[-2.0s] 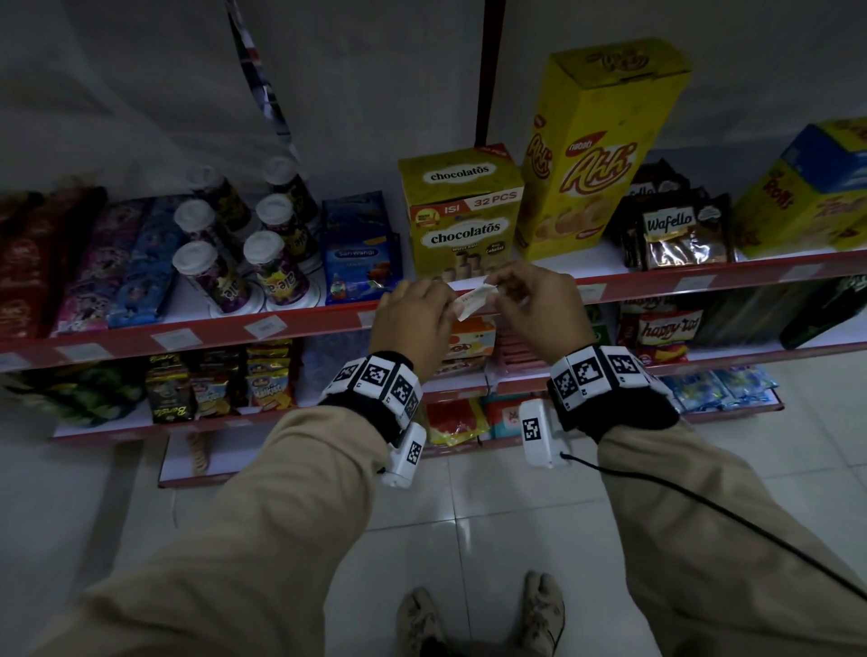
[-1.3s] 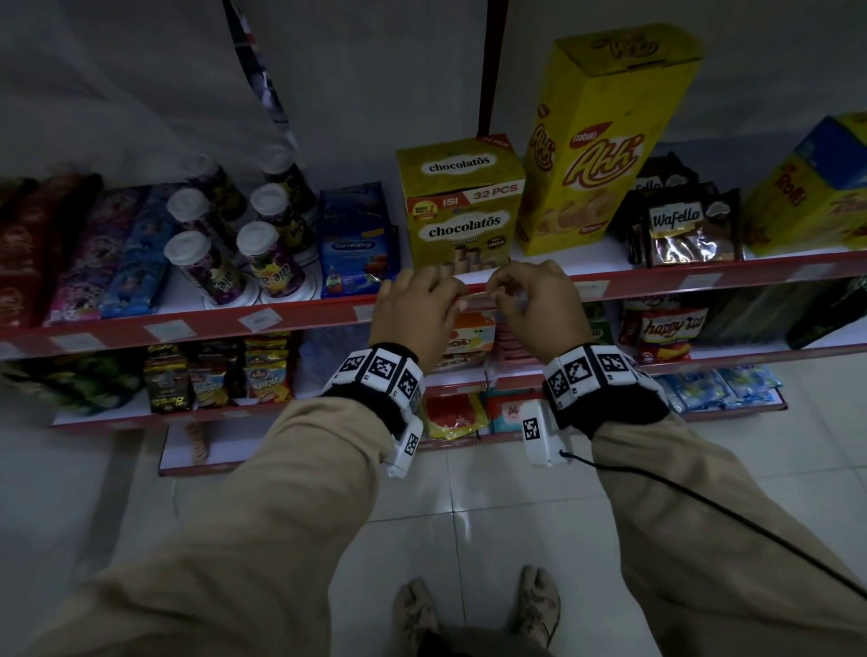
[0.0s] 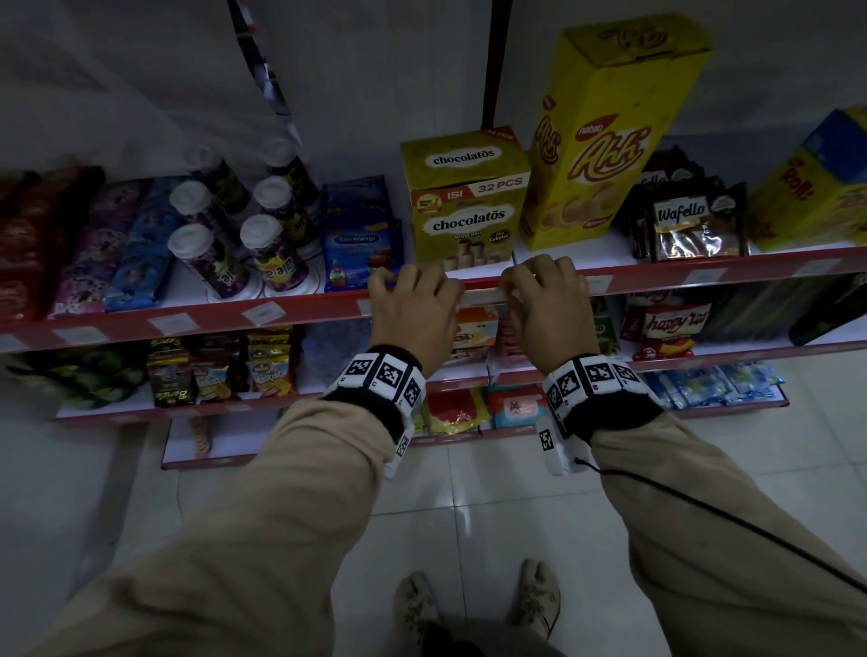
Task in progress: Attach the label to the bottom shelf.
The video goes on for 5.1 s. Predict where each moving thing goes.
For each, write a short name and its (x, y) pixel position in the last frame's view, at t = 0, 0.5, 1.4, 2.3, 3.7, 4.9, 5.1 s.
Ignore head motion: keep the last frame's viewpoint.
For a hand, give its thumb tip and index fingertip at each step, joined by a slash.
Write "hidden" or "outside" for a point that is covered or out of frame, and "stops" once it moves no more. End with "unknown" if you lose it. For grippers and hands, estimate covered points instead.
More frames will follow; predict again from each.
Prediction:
small white price label: (364, 307) hidden hidden (352, 289) (365, 304) (356, 308) (356, 308)
left hand: (447, 305)/(447, 294) (382, 323)/(382, 294) (347, 337)/(356, 295) (346, 295)/(342, 300) (339, 310)/(343, 297) (328, 324)/(332, 303) (305, 329)/(309, 301)
right hand: (516, 302)/(511, 287) (454, 323)/(454, 295) (393, 314)/(400, 301) (366, 305)/(370, 300) (391, 304)/(386, 294) (396, 316)/(385, 297) (377, 314)/(367, 298)

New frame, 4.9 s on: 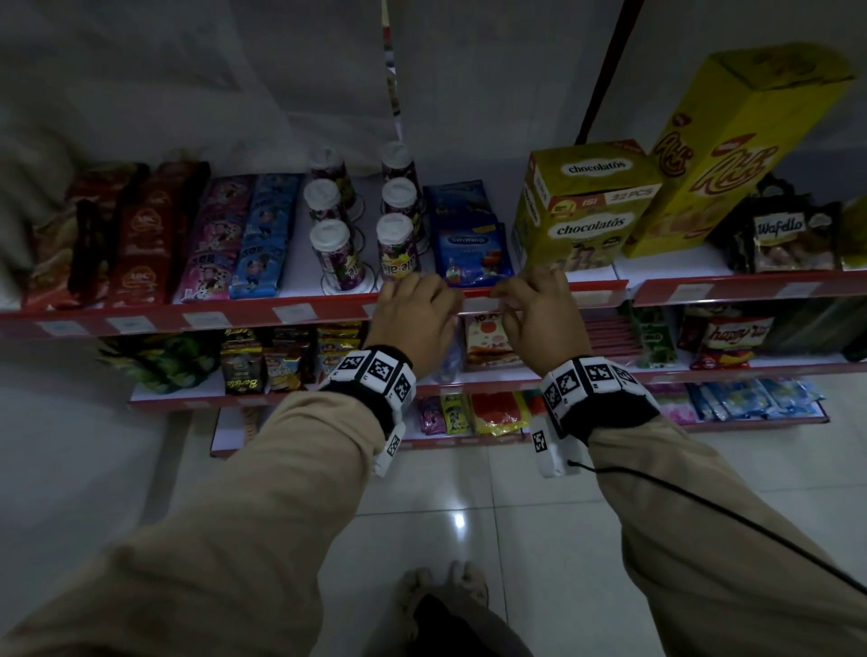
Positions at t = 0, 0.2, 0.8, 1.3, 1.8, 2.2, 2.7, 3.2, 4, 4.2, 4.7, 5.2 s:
small white price label: (370, 310) hidden hidden hidden (387, 290) (379, 296) (378, 311) (380, 294) (376, 309) (375, 311) (371, 312) (365, 312)
left hand: (450, 319)/(451, 300) (430, 323)/(431, 297) (356, 343)/(359, 303) (358, 337)/(364, 305) (357, 319)/(359, 302) (361, 311)/(354, 309) (354, 320)/(353, 317) (355, 314)/(348, 295) (355, 311)/(356, 302) (355, 313)/(356, 304) (351, 328)/(354, 307) (338, 326)/(352, 303)
right hand: (513, 314)/(501, 296) (495, 312)/(483, 296) (419, 325)/(412, 302) (391, 326)/(399, 311) (396, 294)/(396, 289) (374, 309)/(386, 293) (382, 306)/(377, 296) (392, 289)/(389, 287) (400, 308)/(396, 302) (400, 310)/(396, 300) stops

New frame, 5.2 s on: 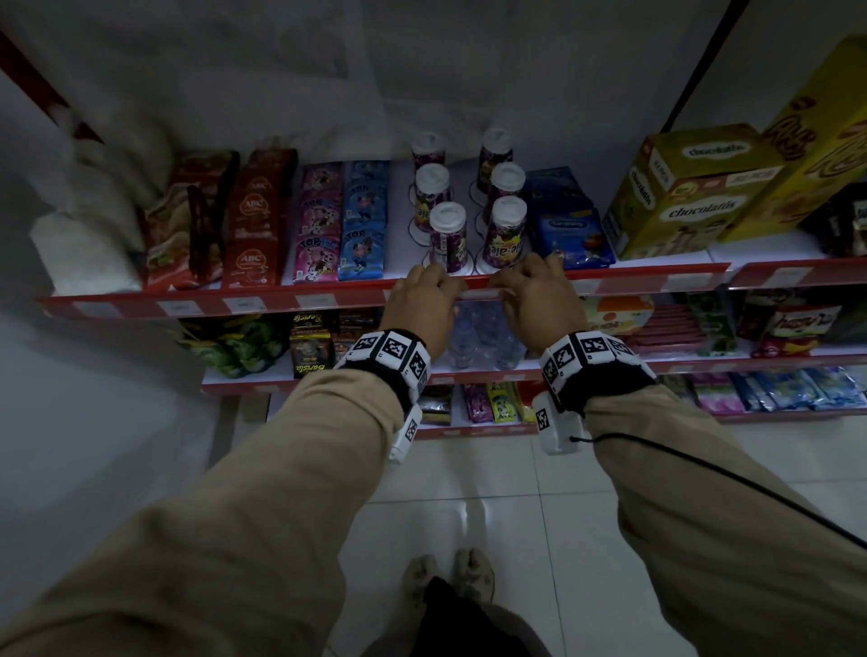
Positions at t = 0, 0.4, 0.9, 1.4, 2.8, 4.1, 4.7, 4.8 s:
small white price label: (393, 296) (393, 296) (393, 296) (393, 296) (378, 275) (367, 298) stops
left hand: (448, 306)/(457, 285) (423, 324)/(442, 287) (345, 333)/(369, 284) (337, 333)/(366, 292) (341, 295)/(345, 287) (342, 301)/(345, 291) (325, 308)/(340, 290) (322, 310)/(338, 290)
right hand: (509, 296)/(497, 281) (501, 308)/(483, 283) (431, 313)/(417, 287) (413, 318)/(409, 299) (392, 273)/(387, 270) (393, 297)/(393, 291) (394, 312)/(384, 289) (387, 313)/(378, 289)

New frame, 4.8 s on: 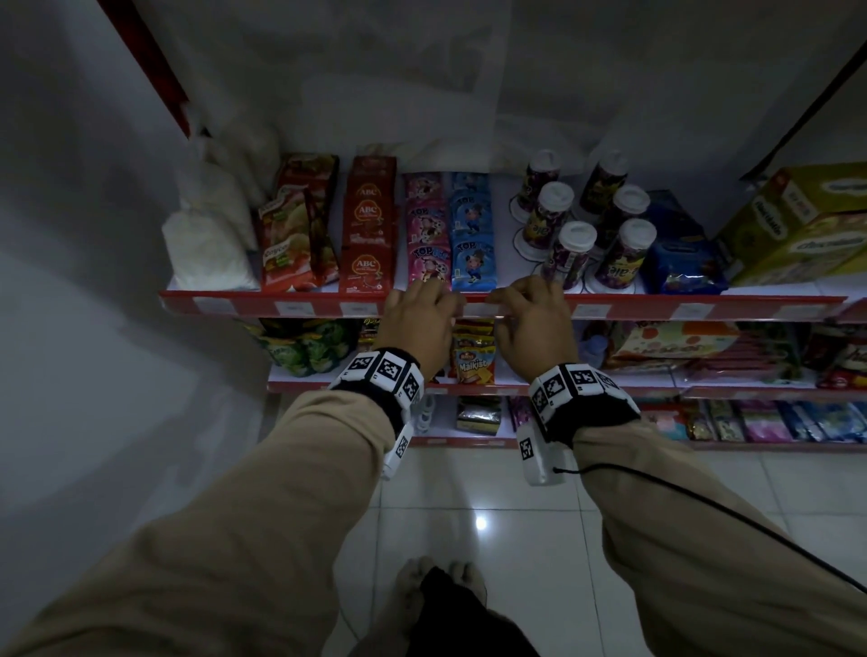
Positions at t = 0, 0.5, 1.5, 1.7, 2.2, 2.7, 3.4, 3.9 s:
small white price label: hidden (432, 311) (432, 311) (428, 297) (428, 295) (441, 290) (437, 312) (436, 311)
left hand: (445, 321)/(458, 302) (401, 336)/(416, 293) (389, 342)/(410, 302) (410, 320)/(410, 292) (404, 300)/(402, 296) (409, 308)/(406, 297) (409, 306)/(413, 300) (407, 308)/(412, 302)
right hand: (508, 327)/(497, 302) (464, 330)/(453, 300) (441, 318)/(441, 303) (445, 298)/(442, 294) (424, 302)/(433, 283) (453, 288)/(450, 284) (456, 313)/(453, 303) (462, 318)/(460, 307)

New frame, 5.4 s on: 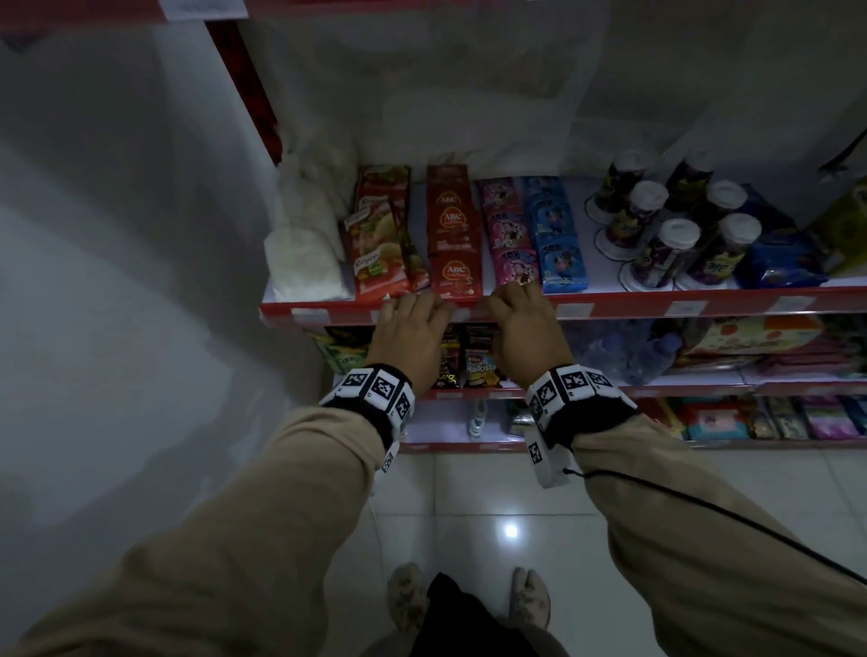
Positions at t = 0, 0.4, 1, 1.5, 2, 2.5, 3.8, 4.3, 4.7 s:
left hand: (434, 340)/(448, 303) (425, 345)/(443, 309) (422, 343)/(433, 308) (436, 311)/(432, 305) (434, 318)/(432, 314) (431, 317)/(430, 308) (435, 326)/(438, 306) (424, 332)/(438, 305) (412, 337)/(431, 306)
right hand: (505, 340)/(489, 311) (493, 350)/(473, 318) (480, 310)/(476, 304) (465, 318)/(465, 308) (456, 313)/(456, 306) (481, 296)/(474, 291) (484, 318)/(481, 309) (487, 329)/(484, 309) (486, 331)/(477, 307)

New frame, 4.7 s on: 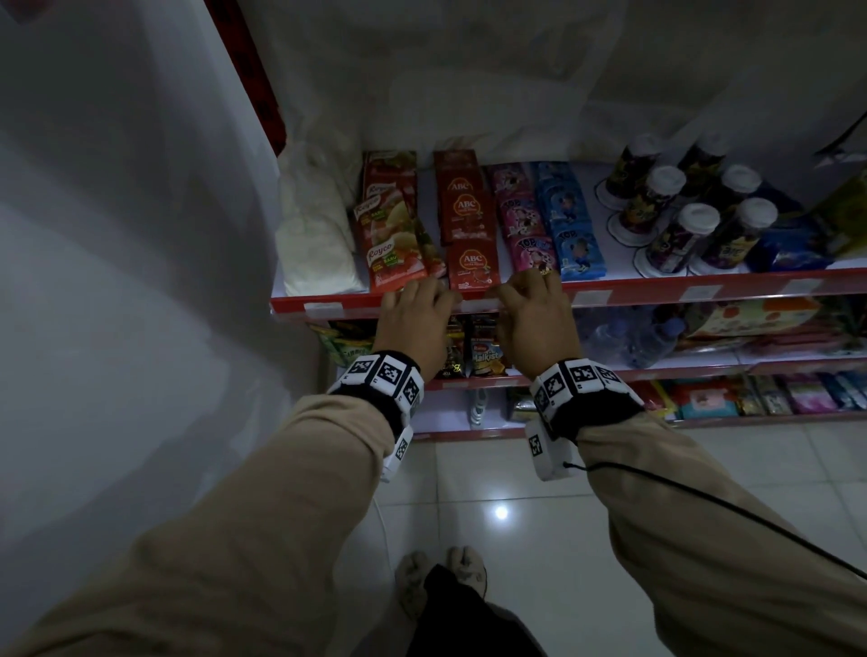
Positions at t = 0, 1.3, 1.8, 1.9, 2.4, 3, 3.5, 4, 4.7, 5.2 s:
small white price label: hidden (392, 314) (400, 287) (400, 289) (405, 288) (405, 309) (403, 310) (388, 311) hidden hidden
left hand: (433, 328)/(450, 297) (371, 334)/(379, 294) (380, 296)/(379, 294) (380, 297)/(380, 295) (380, 308)/(379, 294) (383, 312)/(386, 304) (381, 312)/(384, 303) (319, 321)/(326, 306) (300, 345)/(305, 313) (299, 333)/(299, 299)
right hand: (508, 321)/(498, 297) (416, 313)/(416, 304) (394, 305)/(409, 281) (394, 307)/(407, 284) (422, 288)/(417, 281) (425, 311)/(426, 298) (429, 310)/(429, 301) (392, 318)/(389, 301) (345, 328)/(336, 300) (333, 316)/(339, 308)

